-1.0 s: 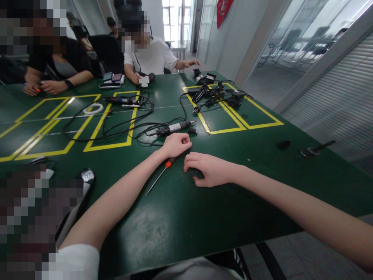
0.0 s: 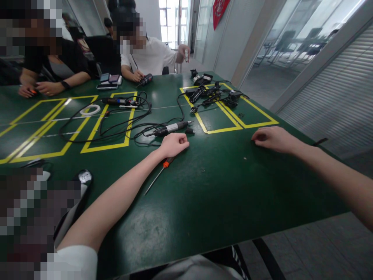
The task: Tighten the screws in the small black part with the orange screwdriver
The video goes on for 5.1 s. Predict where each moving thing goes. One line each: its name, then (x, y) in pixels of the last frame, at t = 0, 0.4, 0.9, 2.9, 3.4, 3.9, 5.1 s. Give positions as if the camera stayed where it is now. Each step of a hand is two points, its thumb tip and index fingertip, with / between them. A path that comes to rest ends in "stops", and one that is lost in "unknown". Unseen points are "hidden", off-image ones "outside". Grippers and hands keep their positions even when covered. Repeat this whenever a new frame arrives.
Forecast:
small black cover plate: (278, 143) (278, 143) (278, 143) hidden (311, 146) hidden hidden
right hand: (254, 142)/(252, 144) (231, 151)/(228, 152) (215, 164)/(209, 168) unknown

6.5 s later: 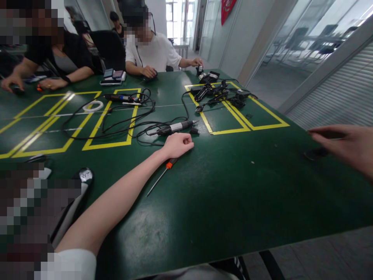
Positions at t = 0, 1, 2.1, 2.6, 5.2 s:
right hand: (311, 136)/(310, 135) (317, 152)/(318, 151) (321, 157)/(322, 157) (320, 153)/(317, 152) unknown

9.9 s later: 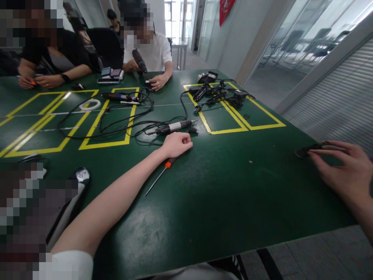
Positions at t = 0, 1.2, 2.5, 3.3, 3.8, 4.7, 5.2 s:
right hand: (309, 152)/(310, 152) (296, 149)/(331, 146) (295, 144)/(318, 143) (301, 152)/(319, 141) (298, 148)/(312, 144) (278, 145)/(271, 145) (275, 148)/(271, 151)

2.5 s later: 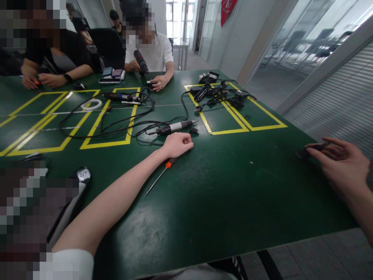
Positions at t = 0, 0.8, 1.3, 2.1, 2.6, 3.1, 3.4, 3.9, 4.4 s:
right hand: (296, 145)/(320, 144) (303, 154)/(321, 143) (299, 150)/(314, 145) (279, 146)/(272, 146) (276, 149)/(272, 152) (268, 150)/(273, 152) (279, 143)/(278, 141) (280, 137)/(280, 138) (277, 140)/(272, 144)

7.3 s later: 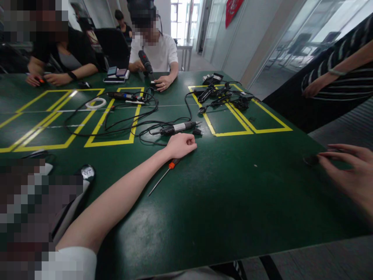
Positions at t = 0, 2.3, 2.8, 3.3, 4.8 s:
orange and black screwdriver: (168, 170) (168, 170) (168, 170) (162, 169) (193, 141)
small black cover plate: (312, 159) (312, 159) (277, 188) (190, 163) (189, 164)
small black base part with arm: (315, 159) (316, 159) (282, 188) (191, 165) (189, 166)
left hand: (194, 145)/(192, 149) (194, 145)/(192, 149) (196, 147)/(192, 150) (179, 159)/(178, 156) (184, 173)/(194, 168)
right hand: (320, 154)/(314, 155) (305, 154)/(336, 154) (278, 189)/(281, 182) (188, 173)/(183, 156) (185, 151)/(183, 147)

